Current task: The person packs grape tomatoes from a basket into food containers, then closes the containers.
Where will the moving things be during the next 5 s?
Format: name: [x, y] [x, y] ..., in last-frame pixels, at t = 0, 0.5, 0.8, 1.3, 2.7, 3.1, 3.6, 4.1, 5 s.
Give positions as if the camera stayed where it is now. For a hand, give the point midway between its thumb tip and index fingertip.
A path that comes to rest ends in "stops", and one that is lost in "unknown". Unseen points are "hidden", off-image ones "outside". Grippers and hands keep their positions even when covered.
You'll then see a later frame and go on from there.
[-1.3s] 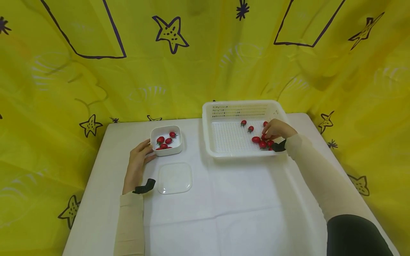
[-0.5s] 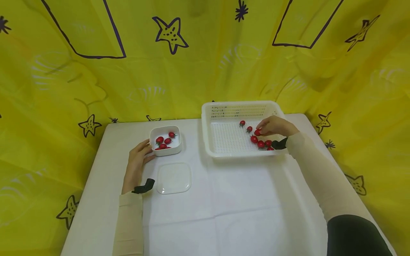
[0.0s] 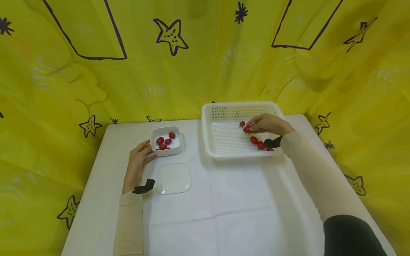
red grape tomato: [247, 129] [232, 126] [220, 124] [202, 126] [165, 133] [161, 139] [159, 142] [156, 145] [157, 145]
right hand: [251, 128] [236, 124] [224, 123] [207, 125] [168, 132] [165, 138] [163, 142] [160, 145] [169, 135]

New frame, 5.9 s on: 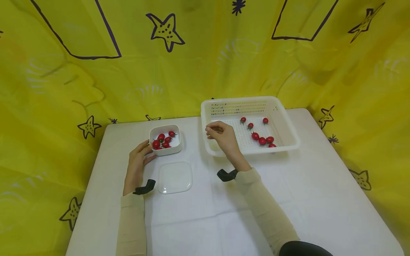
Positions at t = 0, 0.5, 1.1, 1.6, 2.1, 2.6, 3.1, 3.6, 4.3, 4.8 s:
red grape tomato: [270, 140] [270, 140] [270, 140] [270, 140] [268, 140] [266, 138] [262, 134] [251, 134] [223, 137] [209, 138]
right hand: [209, 128] [238, 129] [267, 135] [270, 137] [268, 141] [268, 141] [264, 135] [254, 134] [227, 137] [212, 138]

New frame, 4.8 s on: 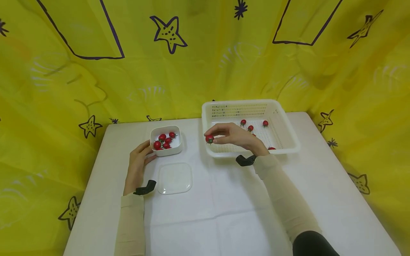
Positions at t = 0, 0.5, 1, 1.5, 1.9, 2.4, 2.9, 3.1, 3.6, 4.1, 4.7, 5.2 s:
red grape tomato: [209, 139] [193, 141] [178, 140] [171, 136] [164, 138] [164, 140] stops
right hand: [212, 139] [195, 142] [180, 140] [171, 135] [165, 138] [164, 141] [163, 142] [163, 142] [162, 142] [165, 139] [177, 135] [201, 128]

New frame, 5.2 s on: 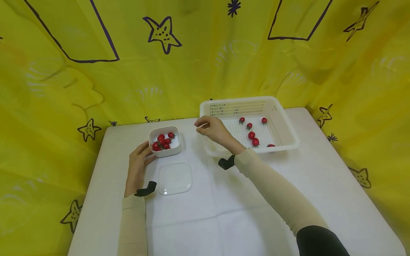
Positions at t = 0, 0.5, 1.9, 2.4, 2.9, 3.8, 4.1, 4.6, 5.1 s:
red grape tomato: [271, 146] [271, 146] [271, 146] [270, 145] [269, 144] [252, 135] [245, 131] [226, 131] [206, 133]
right hand: [199, 128] [222, 127] [269, 143] [273, 147] [272, 147] [257, 134] [248, 131] [229, 131] [208, 133]

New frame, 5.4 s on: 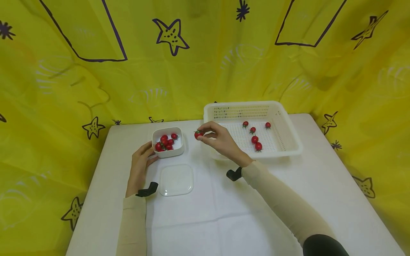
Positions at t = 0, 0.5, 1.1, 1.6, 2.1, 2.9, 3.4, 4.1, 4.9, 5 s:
red grape tomato: [199, 134] [179, 135] [168, 135] [167, 143] [169, 145] stops
right hand: [201, 135] [182, 134] [171, 132] [168, 139] [169, 144] [169, 144] [174, 137] [207, 127] [241, 133] [245, 134]

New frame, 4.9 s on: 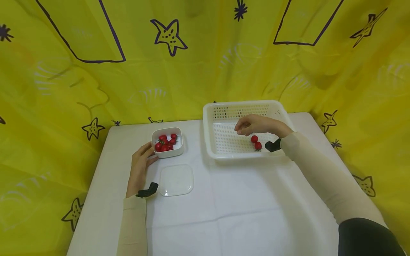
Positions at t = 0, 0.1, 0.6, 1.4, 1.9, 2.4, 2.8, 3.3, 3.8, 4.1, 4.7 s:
red grape tomato: [258, 146] [258, 146] [258, 146] [258, 149] [259, 149] [260, 149] [259, 149] [258, 147] [251, 141] [246, 140] [230, 133]
right hand: [240, 133] [244, 134] [260, 140] [262, 150] [263, 152] [264, 151] [262, 153] [261, 149] [253, 142] [248, 139] [232, 132]

